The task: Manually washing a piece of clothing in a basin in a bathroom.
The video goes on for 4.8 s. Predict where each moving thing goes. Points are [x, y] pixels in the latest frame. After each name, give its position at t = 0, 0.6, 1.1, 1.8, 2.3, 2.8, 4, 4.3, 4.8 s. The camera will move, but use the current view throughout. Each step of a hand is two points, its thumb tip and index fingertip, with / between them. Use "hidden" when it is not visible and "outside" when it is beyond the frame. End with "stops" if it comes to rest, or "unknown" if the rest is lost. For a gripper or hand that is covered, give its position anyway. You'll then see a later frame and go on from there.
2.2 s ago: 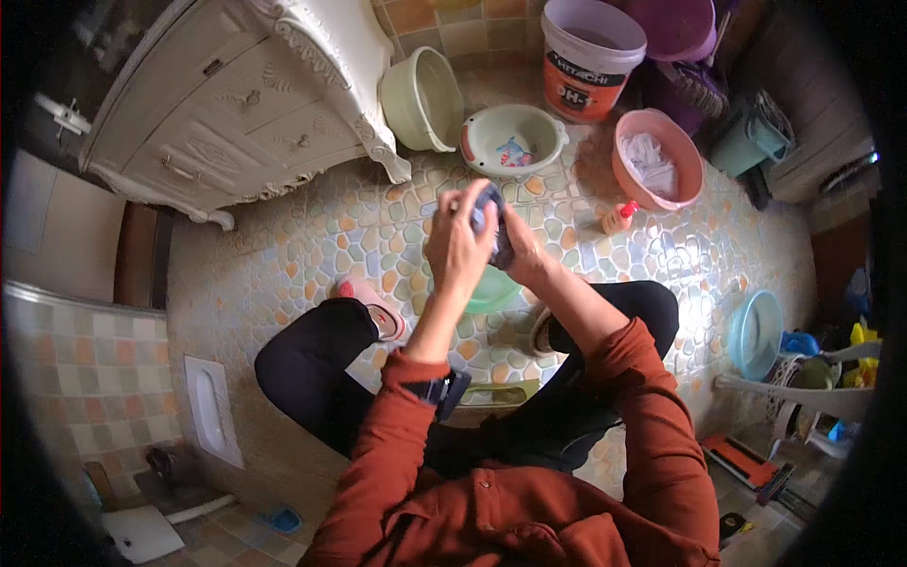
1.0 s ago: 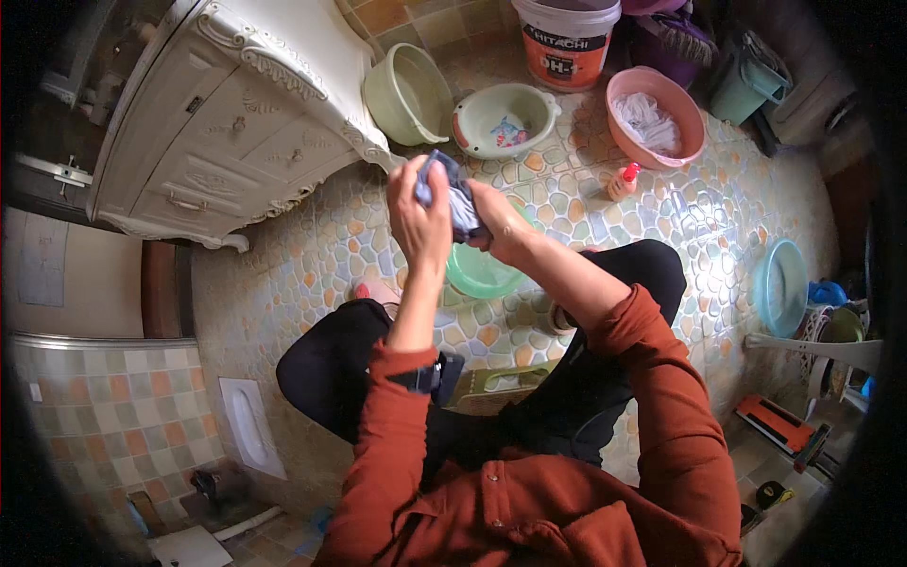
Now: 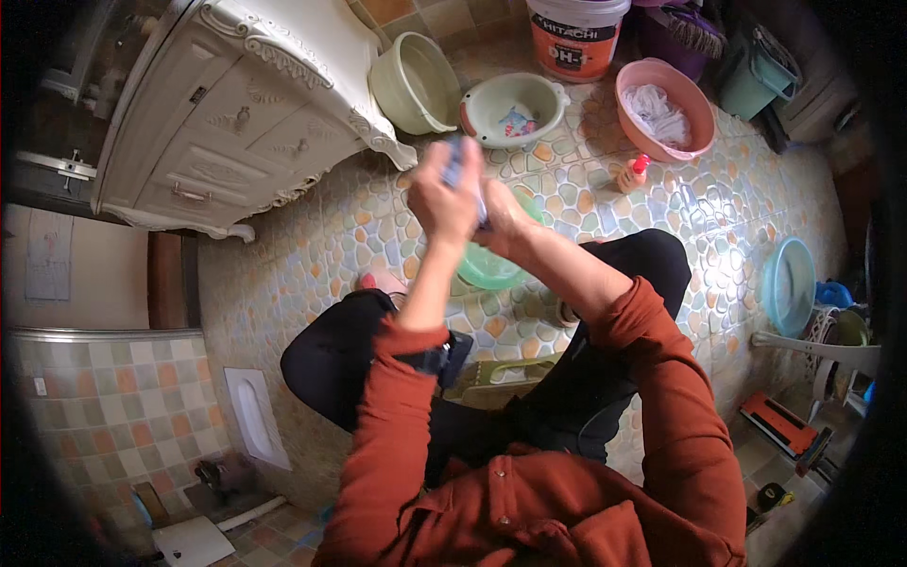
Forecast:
dark grey underwear: [461, 173] [442, 190] [453, 196] [441, 195] [492, 169] [476, 227] [451, 204] [461, 228] [432, 206]
left hand: [469, 145]/[468, 155] [391, 157]/[399, 178] [381, 166]/[389, 204] [386, 163]/[425, 191] [518, 170]/[505, 174] [474, 148]/[464, 165] [440, 128]/[436, 137] [463, 138]/[453, 156] [402, 168]/[404, 164]
right hand: [467, 178]/[459, 190] [467, 144]/[464, 160] [505, 156]/[502, 144] [481, 165]/[477, 180] [490, 138]/[474, 166] [467, 159]/[457, 170] [445, 155]/[437, 168] [450, 148]/[440, 168] [461, 135]/[448, 157]

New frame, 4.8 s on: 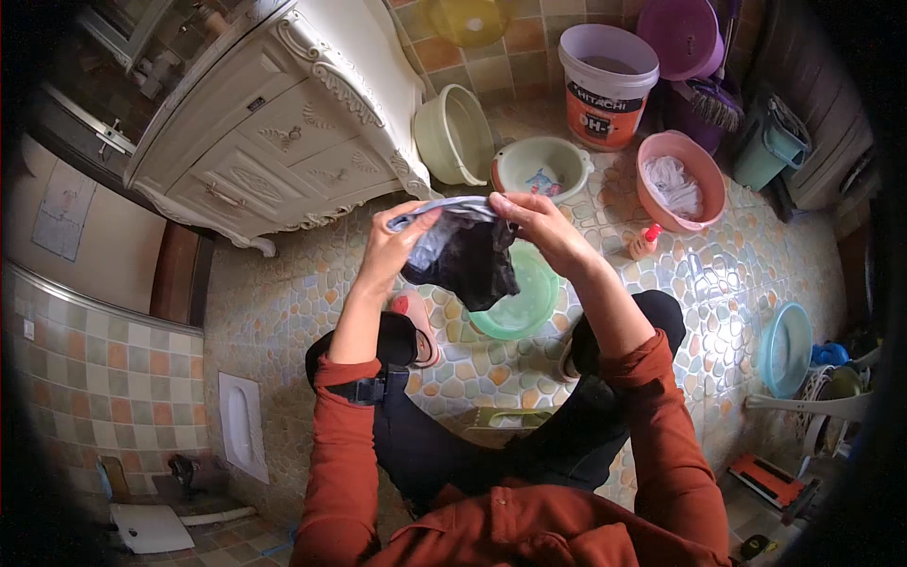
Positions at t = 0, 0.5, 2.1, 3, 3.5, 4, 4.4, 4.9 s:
dark grey underwear: [465, 252] [466, 233] [487, 304] [479, 290] [519, 306] [469, 269] [479, 265] [510, 243]
left hand: [444, 214]/[444, 211] [420, 195]/[433, 189] [506, 216]/[490, 234] [511, 217]/[493, 232] [508, 223]/[495, 235] [471, 206]/[462, 224] [468, 196]/[452, 222] [552, 265]/[528, 272]
right hand: [499, 193]/[483, 210] [507, 180]/[489, 198] [483, 217]/[477, 232] [501, 221]/[491, 233] [487, 223]/[483, 235] [465, 224]/[456, 238] [480, 223]/[461, 238] [491, 209]/[484, 237]

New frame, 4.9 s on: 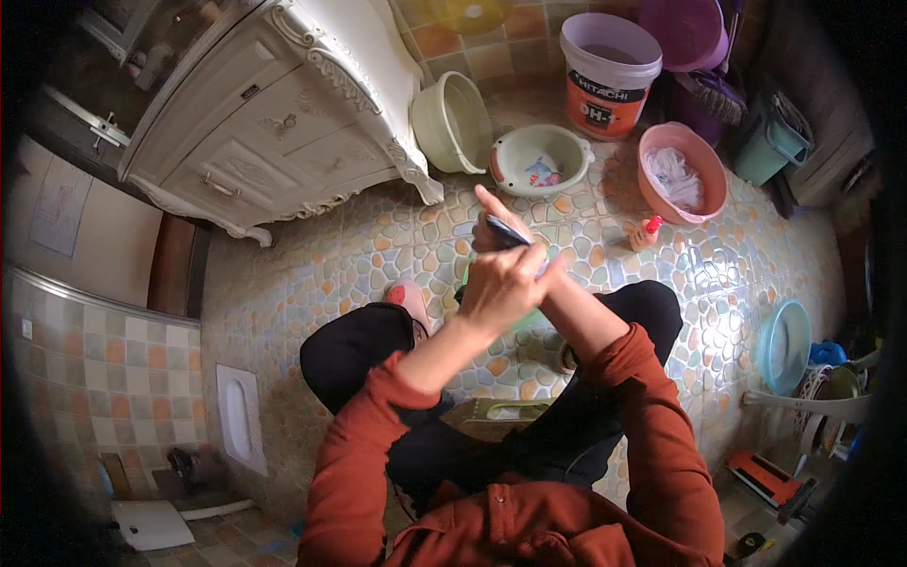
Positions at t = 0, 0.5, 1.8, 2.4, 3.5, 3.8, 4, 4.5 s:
dark grey underwear: [507, 234] [481, 266] [499, 230] [495, 294] [470, 278] [512, 315] [469, 265] [458, 268]
left hand: [551, 256]/[526, 263] [485, 197]/[475, 210] [519, 229]/[503, 242] [501, 217]/[489, 231] [484, 202]/[466, 225] [506, 215]/[491, 223] [457, 201]/[465, 213] [447, 221]/[447, 235]
right hand: [488, 198]/[481, 227] [480, 215]/[471, 224] [484, 209]/[472, 225] [478, 206]/[476, 222] [473, 213]/[457, 229] [478, 211]/[462, 221] [476, 211]/[463, 231] [466, 219]/[465, 239]

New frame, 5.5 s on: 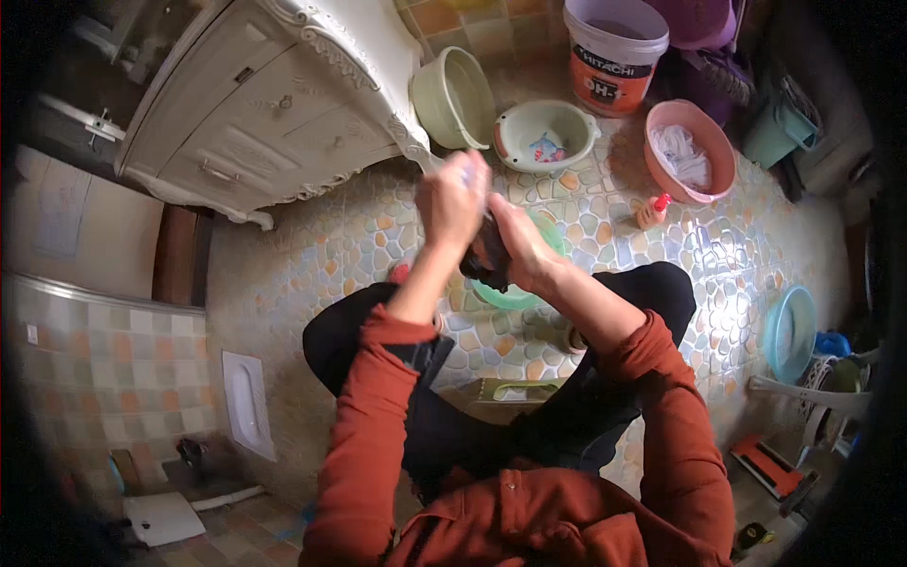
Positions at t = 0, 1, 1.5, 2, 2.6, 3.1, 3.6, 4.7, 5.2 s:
dark grey underwear: [485, 251] [481, 275] [503, 293] [476, 250] [481, 271] [476, 270] [463, 231] [511, 207] [502, 215]
left hand: [483, 159]/[471, 176] [481, 195]/[476, 208] [506, 192]/[494, 199] [470, 211]/[458, 193] [469, 182]/[461, 200] [480, 227]/[477, 182] [467, 191]/[465, 198] [542, 228]/[528, 222] [513, 196]/[499, 216]
right hand: [483, 199]/[479, 222] [477, 179]/[451, 202] [488, 194]/[468, 213] [479, 189]/[480, 198] [472, 209]/[457, 221] [475, 220]/[457, 216] [480, 193]/[494, 162] [504, 202]/[497, 213] [503, 191]/[486, 195]

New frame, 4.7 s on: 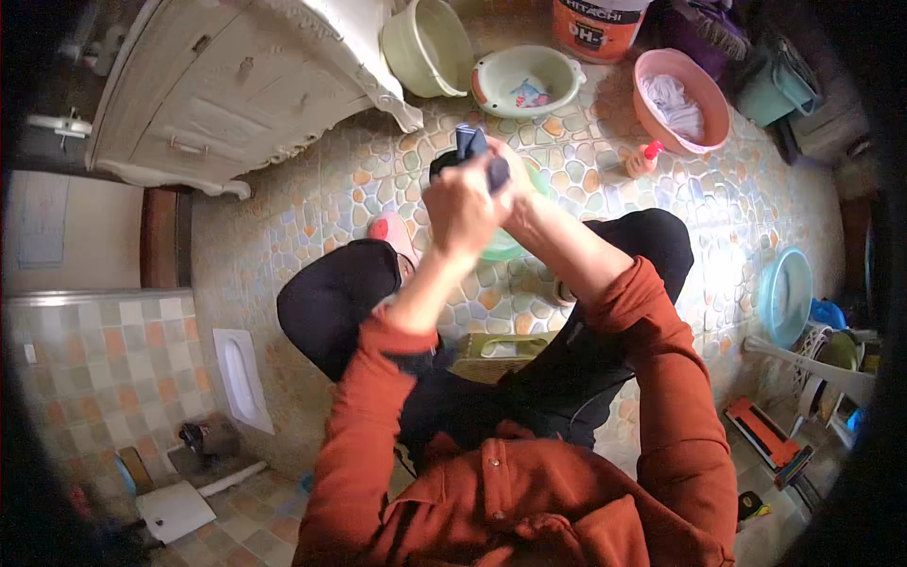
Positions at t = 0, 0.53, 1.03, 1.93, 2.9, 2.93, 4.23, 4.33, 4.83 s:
dark grey underwear: [475, 153] [465, 162] [462, 169] [460, 199] [456, 192] [447, 192] [407, 166] [420, 165] [459, 166]
left hand: [508, 172]/[493, 167] [474, 140]/[461, 163] [404, 169]/[428, 161] [454, 143]/[440, 133] [420, 114]/[417, 134] [413, 119]/[411, 134] [422, 160]/[403, 139] [431, 176]/[417, 141] [444, 126]/[426, 134]
right hand: [467, 148]/[461, 160] [466, 137]/[447, 143] [463, 113]/[451, 126] [462, 150]/[446, 164] [451, 129]/[435, 156] [447, 133]/[436, 154] [459, 164]/[447, 175] [471, 151]/[453, 176] [476, 136]/[459, 140]

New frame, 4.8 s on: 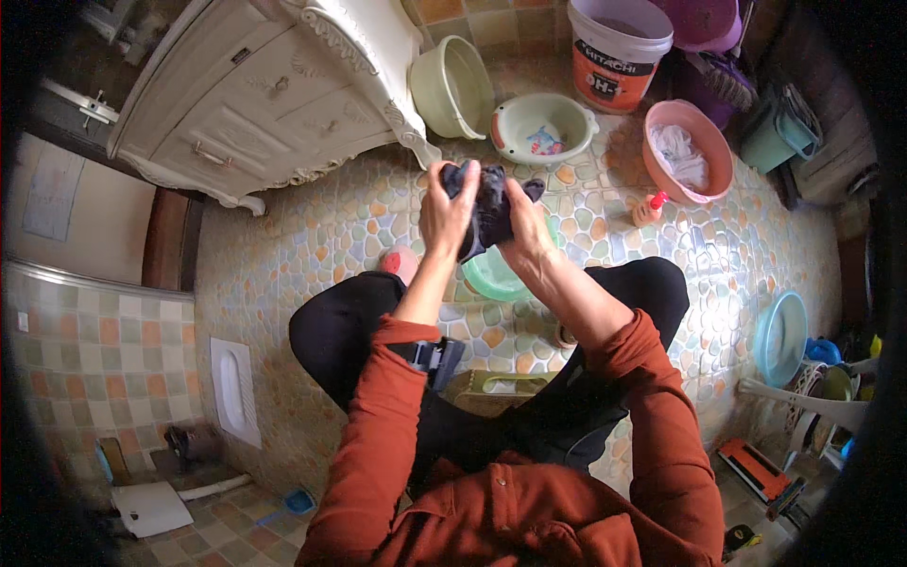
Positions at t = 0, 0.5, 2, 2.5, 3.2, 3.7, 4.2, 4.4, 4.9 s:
dark grey underwear: [488, 207] [502, 221] [540, 208] [499, 199] [460, 206] [478, 214] [509, 208] [470, 234] [405, 211]
left hand: [479, 168]/[460, 173] [493, 168]/[487, 178] [546, 217]/[538, 194] [502, 166]/[488, 168] [412, 176]/[449, 180] [445, 214]/[457, 214] [521, 223]/[499, 209] [440, 182]/[441, 193] [335, 184]/[365, 172]
right hand: [506, 179]/[489, 182] [512, 183]/[497, 183] [508, 188]/[494, 197] [494, 182]/[475, 198] [460, 233]/[471, 173] [525, 170]/[503, 174] [499, 198]/[481, 210] [481, 195]/[473, 210] [485, 173]/[485, 162]

